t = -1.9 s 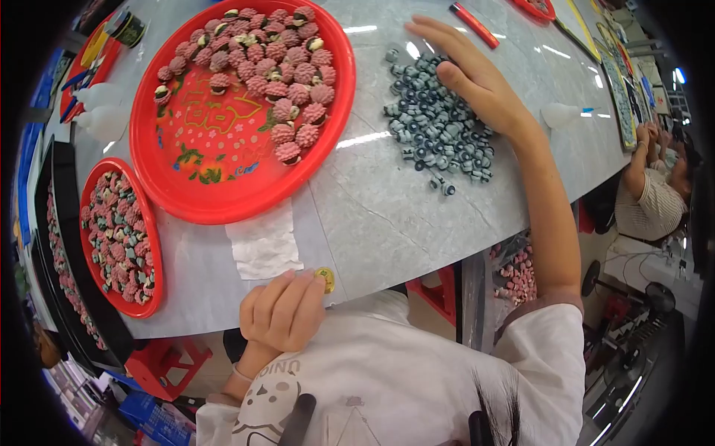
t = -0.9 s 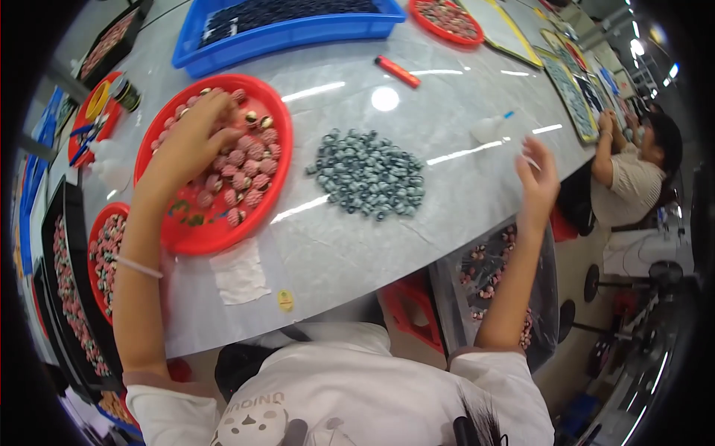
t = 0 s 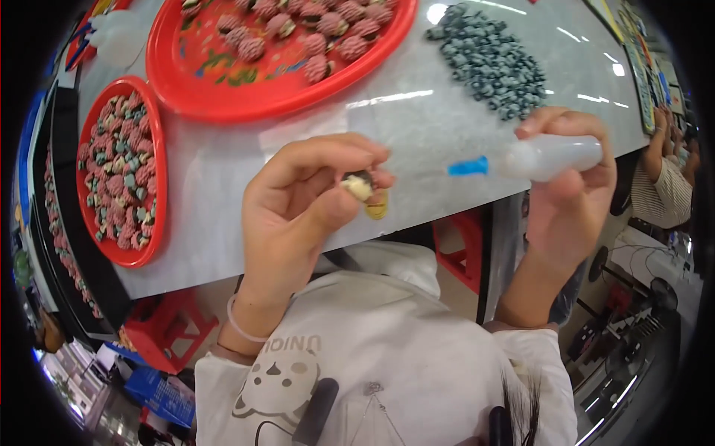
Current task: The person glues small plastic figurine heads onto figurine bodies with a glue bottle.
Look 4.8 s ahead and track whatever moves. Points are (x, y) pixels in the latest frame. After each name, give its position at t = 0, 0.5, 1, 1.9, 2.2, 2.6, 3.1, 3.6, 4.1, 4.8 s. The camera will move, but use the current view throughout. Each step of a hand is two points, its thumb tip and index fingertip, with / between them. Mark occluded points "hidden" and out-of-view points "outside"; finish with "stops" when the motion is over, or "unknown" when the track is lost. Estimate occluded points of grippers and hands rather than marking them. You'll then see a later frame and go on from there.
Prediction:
translucent glue bottle with blue needle tip: (547, 157) (514, 198) (566, 150) (440, 92) stops
pink-haired figurine head: (357, 184) (356, 196) (366, 189) (371, 194) (374, 196) (372, 198) (349, 214) (356, 235) (357, 236) (379, 235)
small blue-grey figurine body: hidden hidden hidden hidden (523, 73) (543, 78) (490, 148) (453, 151) (452, 151) (450, 227)
left hand: (353, 198)/(356, 153) (355, 212)/(361, 159) (360, 203)/(369, 159) (372, 206)/(374, 170) (374, 209)/(375, 172) (373, 211)/(374, 173) (336, 233)/(344, 182) (355, 253)/(344, 194) (357, 256)/(345, 196) (376, 256)/(371, 184)
right hand: (586, 190)/(552, 115) (534, 256)/(536, 157) (586, 176)/(571, 129) (531, 79)/(530, 65) (530, 80)/(530, 68) (542, 87)/(545, 69) (499, 158)/(504, 136) (462, 163)/(466, 146) (462, 162)/(467, 146) (444, 263)/(454, 207)

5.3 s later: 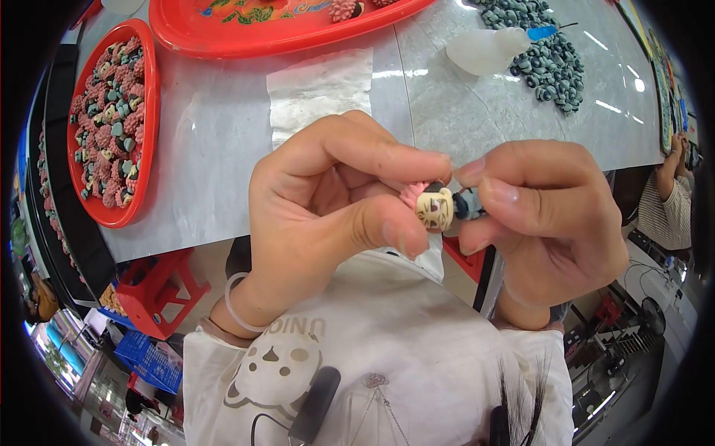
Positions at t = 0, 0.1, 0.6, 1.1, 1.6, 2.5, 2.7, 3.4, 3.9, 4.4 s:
translucent glue bottle with blue needle tip: (486, 51) (486, 51) (486, 51) (608, 104) (606, 154) (634, 186) (515, 67) (477, 55) stops
pink-haired figurine head: (430, 206) (430, 199) (115, 103) hidden hidden hidden hidden hidden hidden hidden
pink-haired figurine head: hidden hidden hidden hidden (409, 143) (407, 161) (410, 168) (392, 157) (446, 179) (436, 194)
small blue-grey figurine body: hidden hidden hidden hidden hidden hidden hidden (560, 125) (536, 184) (473, 197)
left hand: (430, 249)/(410, 161) (431, 238)/(410, 161) (119, 103)/(117, 58) outside (397, 158)/(400, 94) (401, 170)/(402, 126) (396, 182)/(403, 135) (375, 173)/(378, 113) (452, 188)/(428, 122) (440, 238)/(411, 152)
right hand: (464, 209)/(501, 195) (454, 215)/(495, 195) (549, 176)/(599, 130) (614, 131)/(594, 79) (641, 206)/(606, 114) (629, 232)/(621, 152) (502, 90)/(545, 56) (583, 132)/(569, 102) (571, 194)/(542, 145) (476, 206)/(510, 194)

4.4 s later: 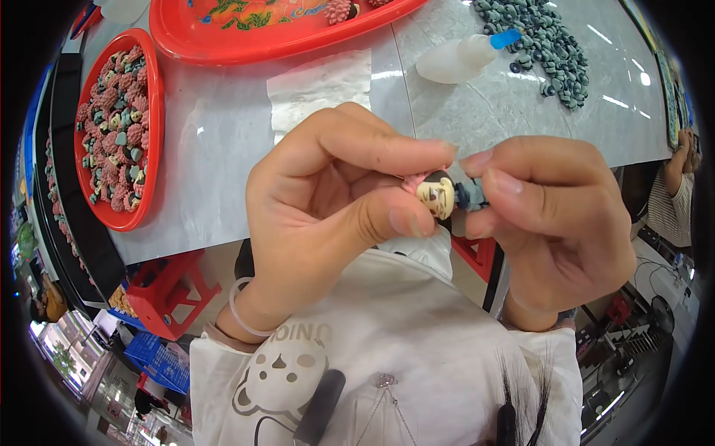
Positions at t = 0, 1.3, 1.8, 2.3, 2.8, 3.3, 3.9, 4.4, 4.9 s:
translucent glue bottle with blue needle tip: (455, 60) (602, 126) (602, 157) (601, 207) (484, 49) stops
pink-haired figurine head: hidden (322, 24) (409, 157) (399, 160) (393, 163) (408, 166) (443, 189) (445, 199) (156, 90)
small blue-grey figurine body: hidden hidden hidden hidden hidden (561, 126) (541, 181) (480, 198) hidden
left hand: (434, 238)/(409, 151) (343, 37)/outside (420, 176)/(408, 108) (407, 178)/(395, 112) (382, 193)/(381, 127) (404, 201)/(396, 126) (450, 207)/(423, 133) (450, 243)/(421, 156) (149, 113)/(159, 43)
right hand: (475, 204)/(508, 192) (622, 161)/(587, 91) (666, 238)/(619, 98) (582, 292)/(618, 167) (492, 80)/(520, 45) (572, 144)/(570, 101) (570, 201)/(540, 143) (462, 233)/(514, 200) (589, 214)/(599, 138)

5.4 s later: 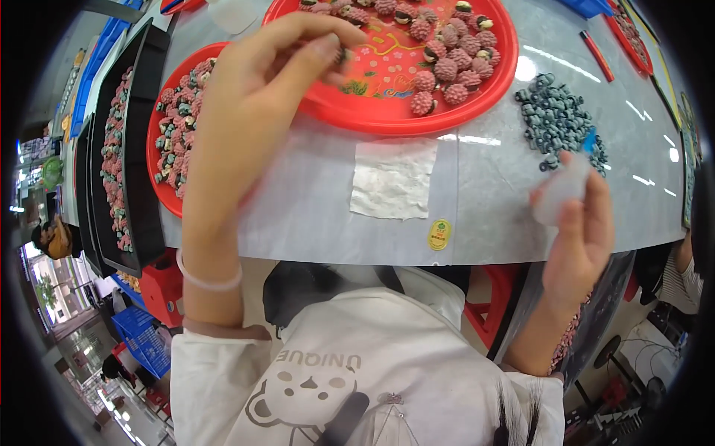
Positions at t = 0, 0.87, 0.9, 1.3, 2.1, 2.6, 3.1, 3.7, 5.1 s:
translucent glue bottle with blue needle tip: (562, 190) (579, 250) (579, 250) (564, 290) (511, 164) (511, 170) stops
pink-haired figurine head: (336, 60) (440, 234) (441, 236) (445, 251) (449, 249) (443, 249) (444, 255) (458, 265) (430, 251)
small blue-grey figurine body: hidden hidden hidden hidden hidden hidden (562, 159) (561, 222) (451, 266)
left hand: (340, 63)/(344, 54) (440, 243)/(452, 210) (440, 245)/(452, 211) (449, 266)/(449, 217) (442, 262)/(448, 222) (443, 261)/(443, 222) (439, 270)/(446, 229) (459, 272)/(458, 233) (428, 259)/(430, 197)
right hand: (569, 201)/(570, 162) (623, 264)/(600, 210) (623, 263)/(599, 210) (584, 322)/(602, 244) (501, 183)/(534, 147) (566, 175)/(572, 163) (569, 170)/(569, 156) (588, 219)/(559, 191) (468, 331)/(494, 266)

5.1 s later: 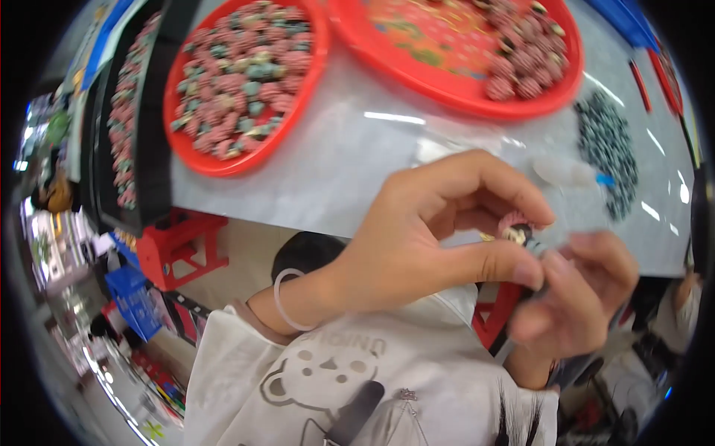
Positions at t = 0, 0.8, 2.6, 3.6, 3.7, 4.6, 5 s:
translucent glue bottle with blue needle tip: (564, 172) (564, 172) (564, 172) (564, 172) (564, 172) (618, 246) (609, 273)
left hand: (520, 237)/(515, 176) (278, 75)/(286, 52) (228, 136)/(225, 116) outside (436, 21)/(450, 3) (514, 228)/(513, 182) (513, 223)/(512, 191)
right hand: (531, 317)/(560, 254) (595, 232)/(592, 213) (592, 228)/(591, 213) (617, 235)/(618, 218) (616, 228)/(621, 208) (647, 276)/(632, 213) (613, 312)/(629, 238)

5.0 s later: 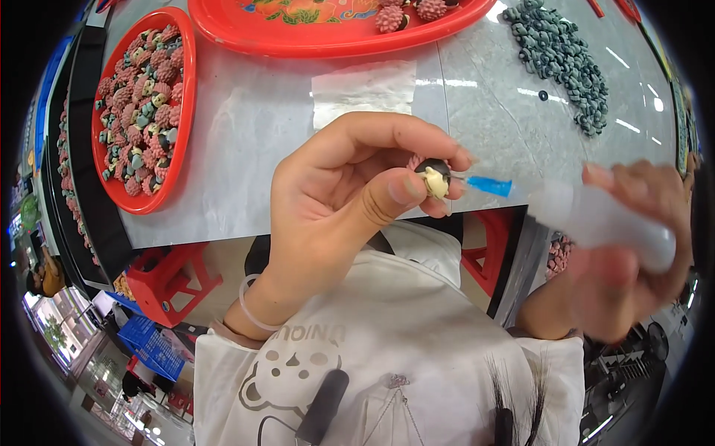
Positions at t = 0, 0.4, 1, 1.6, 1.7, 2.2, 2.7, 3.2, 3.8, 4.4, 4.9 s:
translucent glue bottle with blue needle tip: (598, 221) (608, 223) (500, 91) stops
pink-haired figurine head: (431, 177) (423, 169) (414, 171) (444, 180) (455, 185) (465, 198) (456, 197) (464, 199) (450, 193) hidden hidden
small blue-grey figurine body: hidden hidden hidden (581, 153) (558, 176) (533, 192) (487, 206) (504, 209) (474, 196) hidden hidden
left hand: (424, 181)/(434, 136) (408, 172)/(423, 128) (404, 193)/(410, 134) (441, 199)/(441, 141) (459, 196)/(447, 140) (470, 220)/(452, 148) (457, 217)/(440, 153) (467, 213)/(446, 152) (460, 233)/(438, 151) (149, 109)/(144, 75) outside
right hand: (613, 275)/(618, 164) (650, 250)/(646, 165) (574, 112)/(585, 94) (601, 174)/(592, 123) (581, 192)/(557, 147) (549, 212)/(554, 160) (498, 208)/(524, 206) (502, 222)/(535, 210) (474, 205)/(505, 192) (530, 174)/(534, 155) (567, 158)/(570, 153)

